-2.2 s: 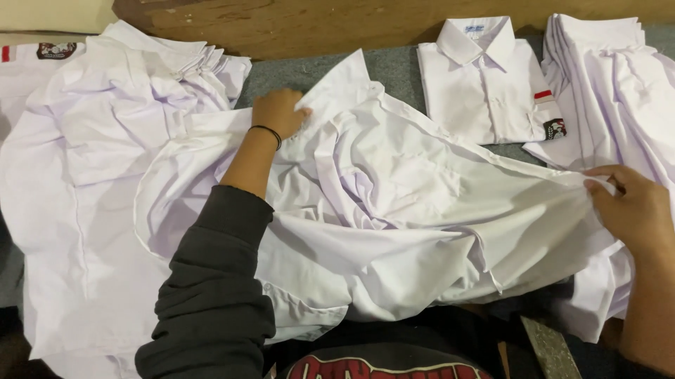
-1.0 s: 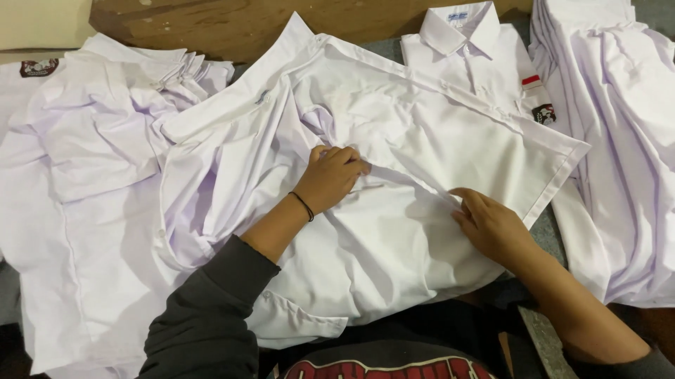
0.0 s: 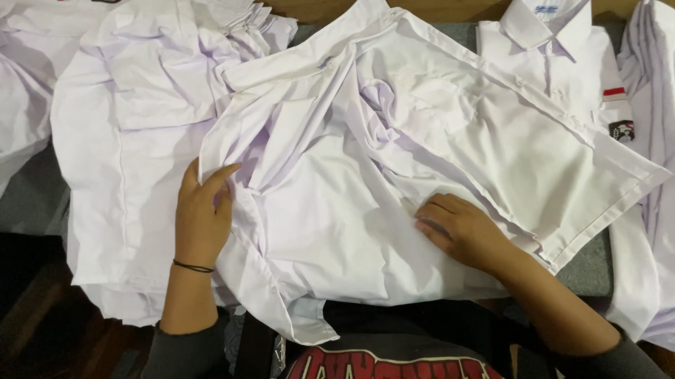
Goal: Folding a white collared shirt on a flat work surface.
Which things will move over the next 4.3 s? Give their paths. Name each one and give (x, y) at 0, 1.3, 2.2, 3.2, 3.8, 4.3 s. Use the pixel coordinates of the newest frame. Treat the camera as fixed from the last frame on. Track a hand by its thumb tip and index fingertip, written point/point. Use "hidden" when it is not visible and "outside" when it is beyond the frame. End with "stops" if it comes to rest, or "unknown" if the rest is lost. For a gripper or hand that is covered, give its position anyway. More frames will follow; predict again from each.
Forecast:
white short-sleeved collared shirt: (385, 168) (369, 163) (358, 174) (365, 181) (374, 173) (403, 175)
left hand: (225, 190)/(237, 165) (281, 248)/(286, 240) (255, 254)/(261, 231) (234, 273)/(248, 240) (276, 246)/(294, 228) (396, 235)/(387, 191)
right hand: (418, 224)/(419, 219) (322, 196)/(322, 194) (280, 235)/(287, 236) (290, 267)/(272, 263) (323, 256)/(299, 237) (423, 275)/(405, 275)

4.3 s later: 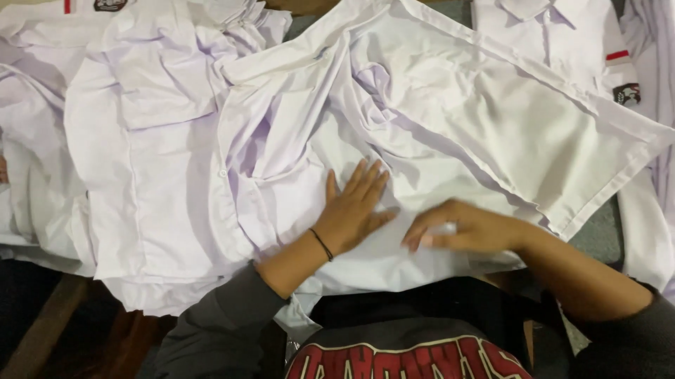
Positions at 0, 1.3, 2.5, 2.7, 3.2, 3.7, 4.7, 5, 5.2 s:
white short-sleeved collared shirt: (401, 153) (405, 155) (381, 121) (418, 120) (424, 158) (418, 154) (455, 158) (452, 151) (438, 147)
left hand: (397, 212)/(386, 171) (303, 72)/(307, 47) (230, 20)/outside outside (289, 121)/(257, 86) (326, 239)/(322, 191) (321, 104)/(307, 88) (324, 96)/(323, 83) (271, 58)/(268, 44)
right hand: (422, 245)/(406, 248) (493, 119)/(486, 118) outside outside (488, 48)/(498, 11) (282, 77)/(306, 82) (395, 70)/(399, 72) (406, 47)/(409, 46) (413, 22)/(414, 20)

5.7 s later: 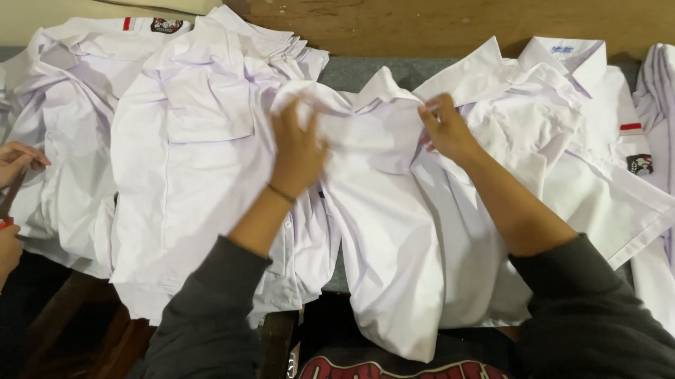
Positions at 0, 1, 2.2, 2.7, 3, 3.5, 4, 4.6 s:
white short-sleeved collared shirt: (443, 200) (459, 214) (464, 207) (459, 215) (462, 217) (470, 200) (476, 189) (473, 183)
left hand: (324, 131)/(319, 105) (425, 330)/(439, 319) (379, 299)/(385, 301) (349, 332)/(355, 342) (367, 324)/(368, 315) (359, 148)/(364, 102) (359, 134)/(377, 113) (377, 70)/(381, 66)
right hand: (421, 108)/(427, 109) (417, 249)/(404, 243) (495, 246)/(496, 247) (477, 289)/(492, 294) (460, 263)/(474, 268) (421, 193)/(427, 173) (426, 190)/(423, 172) (432, 190)/(429, 169)

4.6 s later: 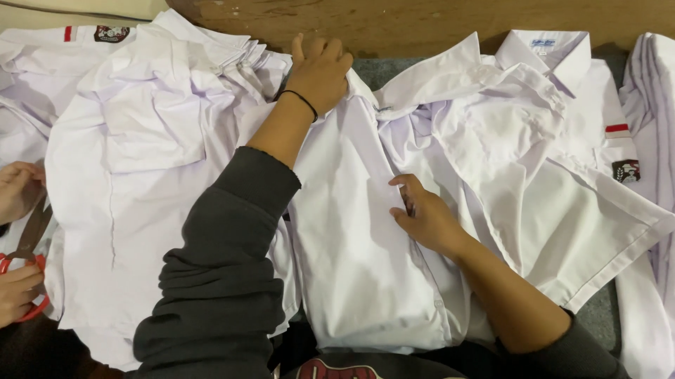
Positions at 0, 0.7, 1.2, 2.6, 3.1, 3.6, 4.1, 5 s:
white short-sleeved collared shirt: (443, 200) (445, 200) (445, 200) (440, 185) (441, 184) (425, 188) (425, 191) (427, 199)
left hand: (335, 76)/(340, 71) (346, 44)/(352, 58) (366, 123)/(370, 90) (340, 77)/(336, 81) (353, 45)/(350, 39) (280, 153)/(283, 152) (359, 192)/(365, 173) (396, 225)/(391, 184)
right hand: (397, 211)/(394, 187) (399, 202)/(414, 208) (398, 206)/(398, 212) (412, 191)/(423, 204) (415, 194)/(421, 188) (400, 201)/(401, 189) (407, 197)/(413, 176) (407, 185)/(411, 184)

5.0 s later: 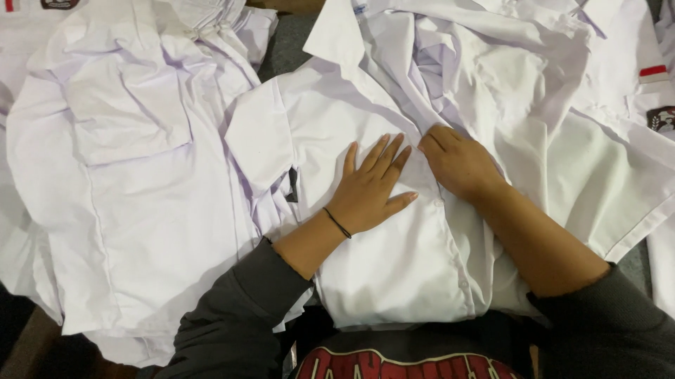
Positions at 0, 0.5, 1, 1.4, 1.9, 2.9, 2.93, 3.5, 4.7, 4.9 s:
white short-sleeved collared shirt: (448, 163) (454, 169) (456, 170) (453, 170) (455, 169) (453, 167) (453, 167) (456, 167) (435, 164) (434, 163)
right hand: (424, 150)/(428, 149) (446, 125)/(450, 129) (426, 149)/(424, 142) (429, 148)/(435, 147) (482, 107)/(482, 115) (441, 141)/(439, 130) (440, 141)/(439, 131) (447, 133)/(445, 129) (327, 116)/(325, 113) (297, 72)/(291, 68)

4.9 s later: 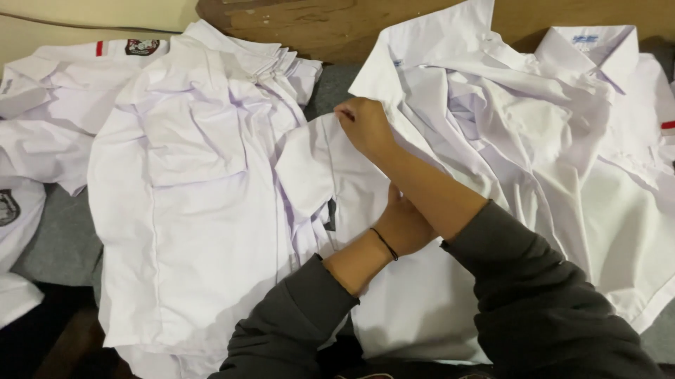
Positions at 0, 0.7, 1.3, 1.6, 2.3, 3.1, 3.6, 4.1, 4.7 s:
white short-sleeved collared shirt: (469, 200) (486, 210) (499, 211) (502, 212) (498, 217) (479, 207) (479, 203) (473, 203) (486, 215)
left hand: (443, 208)/(439, 182) (453, 219)/(452, 186) (455, 218)/(457, 185) (455, 219)/(456, 182) (437, 188)/(428, 149) (421, 149)/(435, 120) (421, 150)/(437, 118) (420, 148)/(440, 128) (420, 159)/(435, 143)
right hand: (341, 114)/(335, 111) (457, 213)/(457, 202) (481, 226)/(480, 221) (493, 268)/(496, 264) (491, 225)/(494, 231) (439, 140)/(441, 137) (438, 118)/(439, 112) (451, 97)/(449, 99) (548, 169)/(580, 146)

